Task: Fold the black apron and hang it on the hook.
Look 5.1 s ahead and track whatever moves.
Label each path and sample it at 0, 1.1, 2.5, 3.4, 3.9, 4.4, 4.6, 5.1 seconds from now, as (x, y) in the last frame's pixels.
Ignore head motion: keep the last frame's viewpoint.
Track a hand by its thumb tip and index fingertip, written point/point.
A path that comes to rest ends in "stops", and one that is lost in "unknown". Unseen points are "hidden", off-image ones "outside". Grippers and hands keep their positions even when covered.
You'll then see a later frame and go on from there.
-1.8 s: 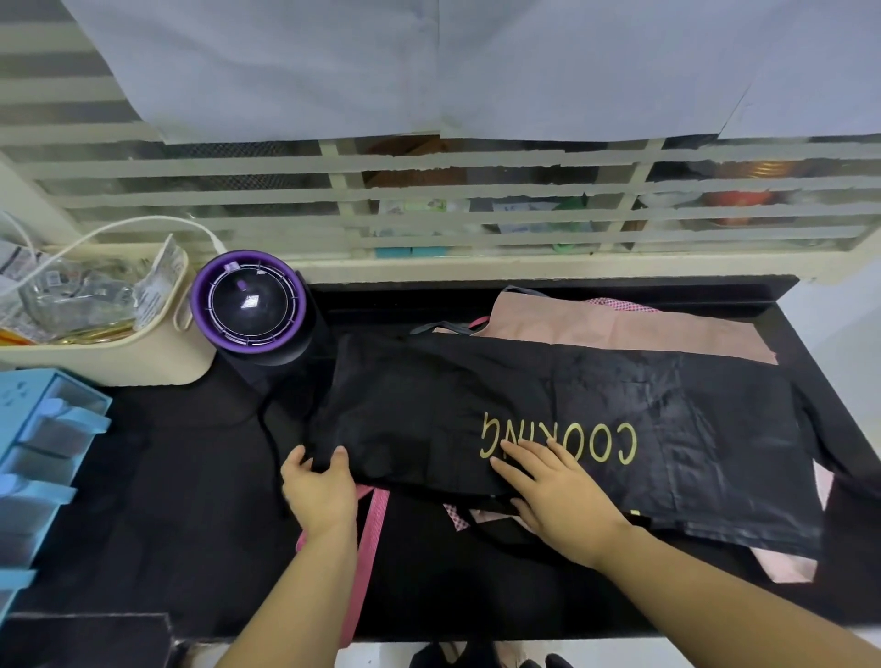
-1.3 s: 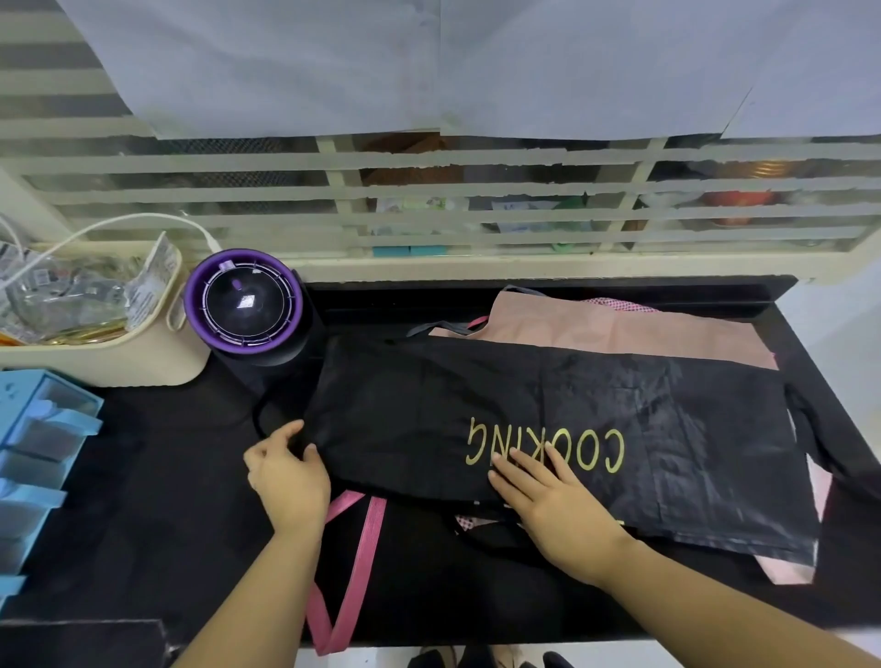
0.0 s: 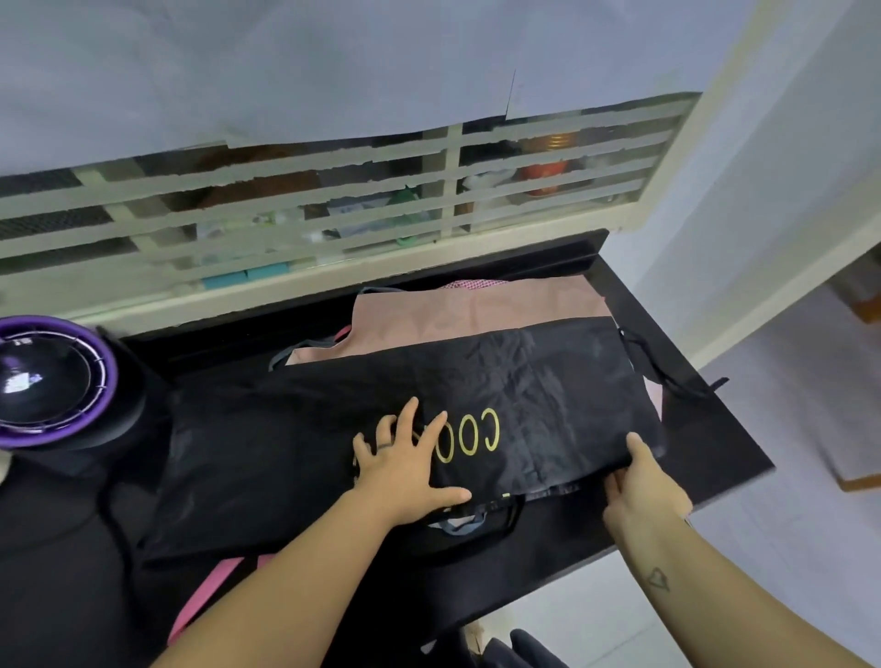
black apron: (406, 420) (358, 438) (345, 455) (326, 457) (314, 469) (346, 447) (369, 425) (332, 452)
left hand: (468, 488)/(443, 409) (370, 388)/(382, 392) (226, 444)/(206, 464) (292, 463)/(304, 471) (85, 612)/(40, 634) (328, 447)/(317, 406) (387, 437)/(367, 393) (207, 445)/(307, 438)
right hand: (620, 430)/(629, 450) (397, 521)/(372, 445) (456, 451)/(433, 429) (392, 419)/(380, 404) (344, 418)/(327, 401) (410, 431)/(409, 420) (424, 415)/(403, 394) (306, 517)/(291, 422)

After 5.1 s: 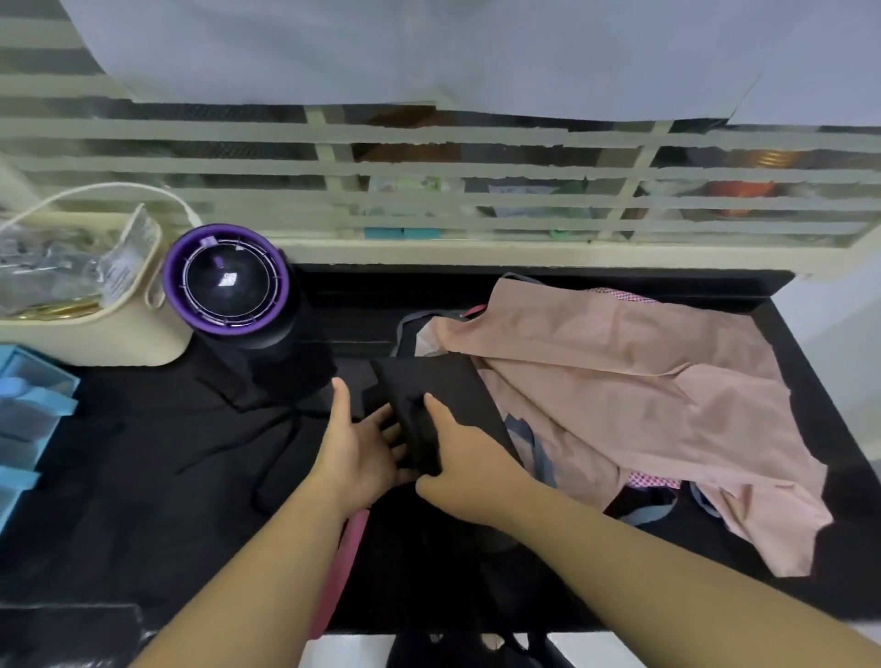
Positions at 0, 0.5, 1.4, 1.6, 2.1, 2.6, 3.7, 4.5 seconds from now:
black apron: (447, 420) (438, 460) (459, 327) (473, 157) (482, 447) (483, 435) (503, 433) (533, 393)
left hand: (344, 377)/(423, 399) (397, 429)/(361, 393) (407, 283)/(432, 204) (393, 137)/(411, 111) (407, 522)/(431, 503) (417, 438)/(416, 443) (482, 434)/(464, 427) (482, 421)/(487, 404)
right hand: (416, 472)/(420, 380) (458, 483)/(482, 422) (487, 317)/(477, 305) (565, 149)/(542, 138) (565, 511)/(527, 464) (544, 461)/(541, 448) (555, 401)/(561, 427) (493, 347)/(502, 366)

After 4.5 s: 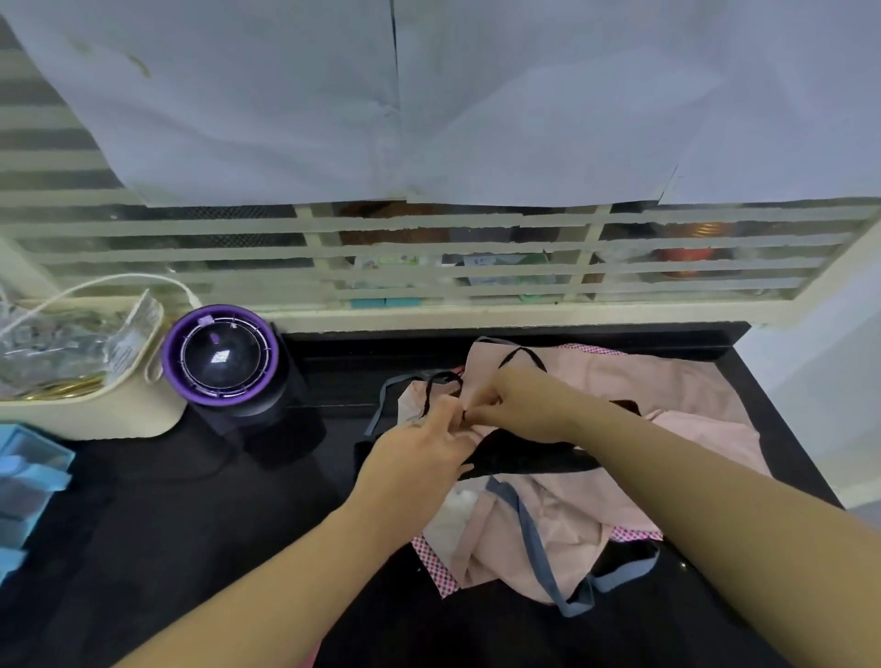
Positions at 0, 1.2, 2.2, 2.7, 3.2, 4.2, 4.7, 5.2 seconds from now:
black apron: (502, 452) (467, 362) (525, 517) (523, 433) (425, 488) (473, 600) (489, 608) (481, 598)
left hand: (457, 481)/(461, 464) (457, 366)/(464, 371) (460, 446)/(462, 451) (386, 380)/(368, 384) (377, 424)/(390, 455) (466, 529)/(492, 513) (492, 523)/(500, 582) (474, 511)/(494, 558)
right hand: (462, 410)/(473, 427) (464, 417)/(464, 430) (493, 456)/(485, 483) (527, 396)/(535, 415) (467, 474)/(505, 492) (482, 558)/(497, 581) (478, 519)/(462, 517) (502, 532)/(496, 529)

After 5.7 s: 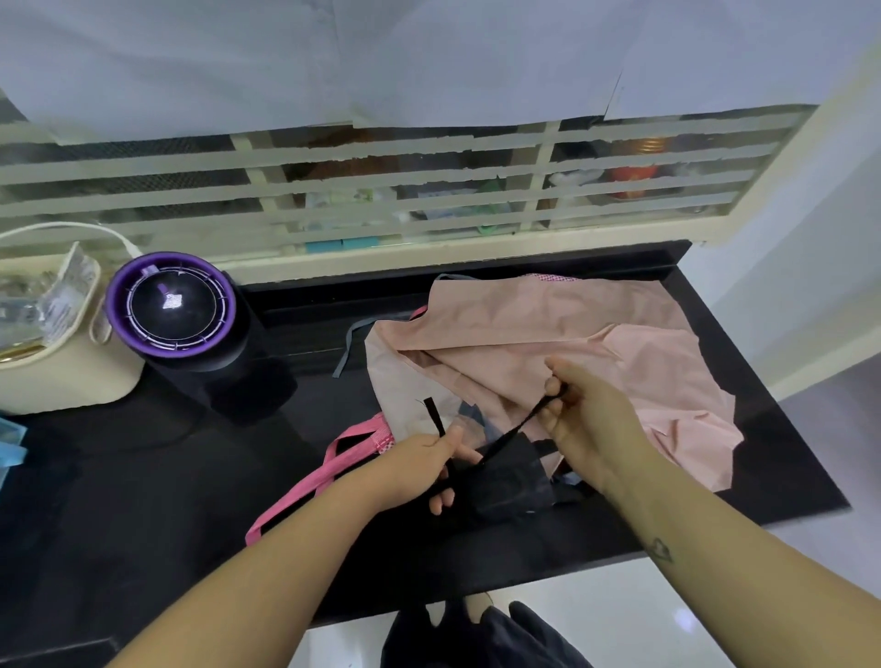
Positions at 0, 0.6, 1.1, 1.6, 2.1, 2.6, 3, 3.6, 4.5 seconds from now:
black apron: (475, 489) (479, 480) (473, 499) (471, 500) (464, 504) (454, 491) (456, 488) (476, 488) (446, 513)
left hand: (459, 418)/(484, 457) (468, 429)/(467, 480) (473, 516)/(460, 519) (473, 516)/(465, 519) (462, 526)/(446, 533) (415, 453)/(426, 504) (391, 434)/(419, 474) (476, 454)/(472, 490) (435, 476)/(460, 483)
right hand: (548, 366)/(544, 366) (477, 550)/(467, 561) (455, 444)/(444, 450) (468, 462)/(458, 460) (470, 465)/(470, 456) (540, 383)/(575, 418) (533, 461)/(560, 488) (430, 307)/(414, 329) (453, 463)/(447, 455)

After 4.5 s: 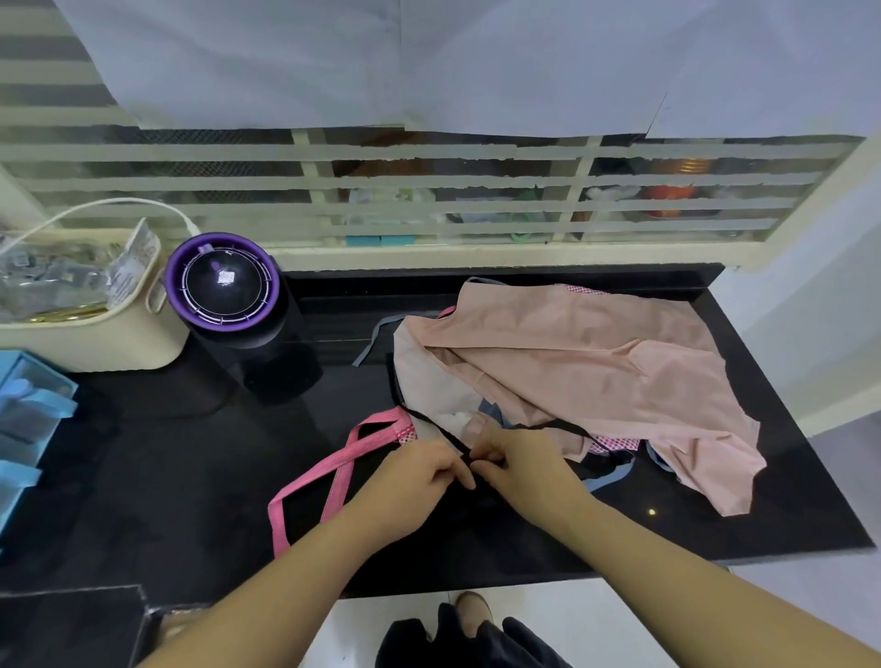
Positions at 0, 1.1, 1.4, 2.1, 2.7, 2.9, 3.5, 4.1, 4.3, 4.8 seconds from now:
black apron: (461, 503) (453, 492) (453, 491) (478, 432) (522, 166) (431, 76) hidden hidden hidden hidden
left hand: (454, 466)/(477, 475) (416, 481)/(394, 509) (406, 484)/(379, 505) (453, 441)/(472, 407) (484, 80)/(439, 4) outside unknown
right hand: (472, 456)/(466, 448) (508, 442)/(529, 464) (508, 447)/(528, 465) (596, 358)/(596, 366) outside outside unknown

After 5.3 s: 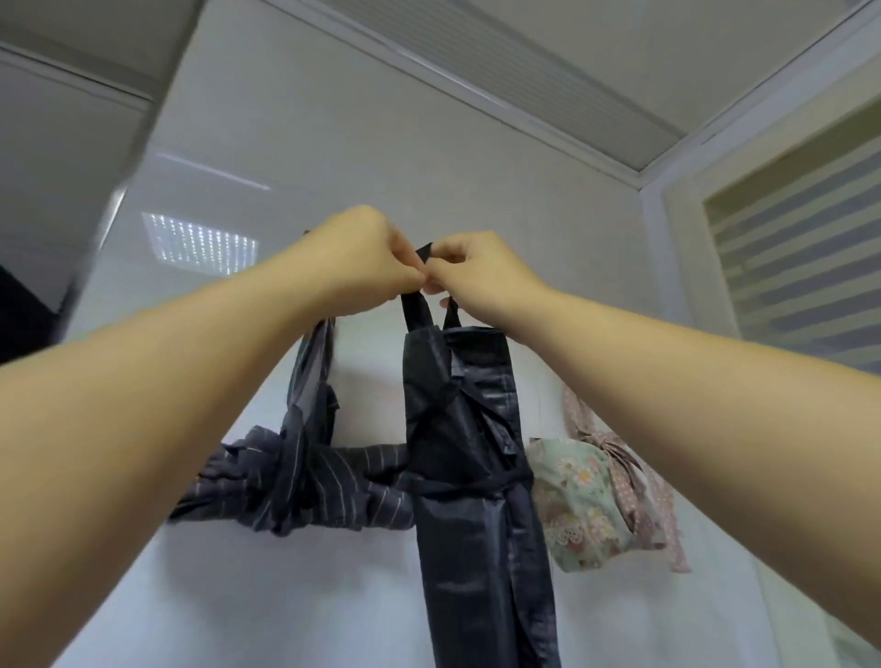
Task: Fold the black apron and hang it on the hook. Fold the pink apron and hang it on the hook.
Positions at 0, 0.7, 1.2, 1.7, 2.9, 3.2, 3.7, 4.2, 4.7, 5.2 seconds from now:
black apron: (475, 496) (371, 537) (341, 597) (470, 534) (417, 616) hidden hidden hidden hidden hidden
left hand: (425, 273)/(434, 284) (318, 316)/(328, 319) (308, 391)/(319, 389) (302, 485)/(349, 456) outside unknown
right hand: (433, 268)/(424, 285) (334, 295)/(329, 290) (275, 490)/(385, 404) (448, 465)/(442, 449) outside unknown

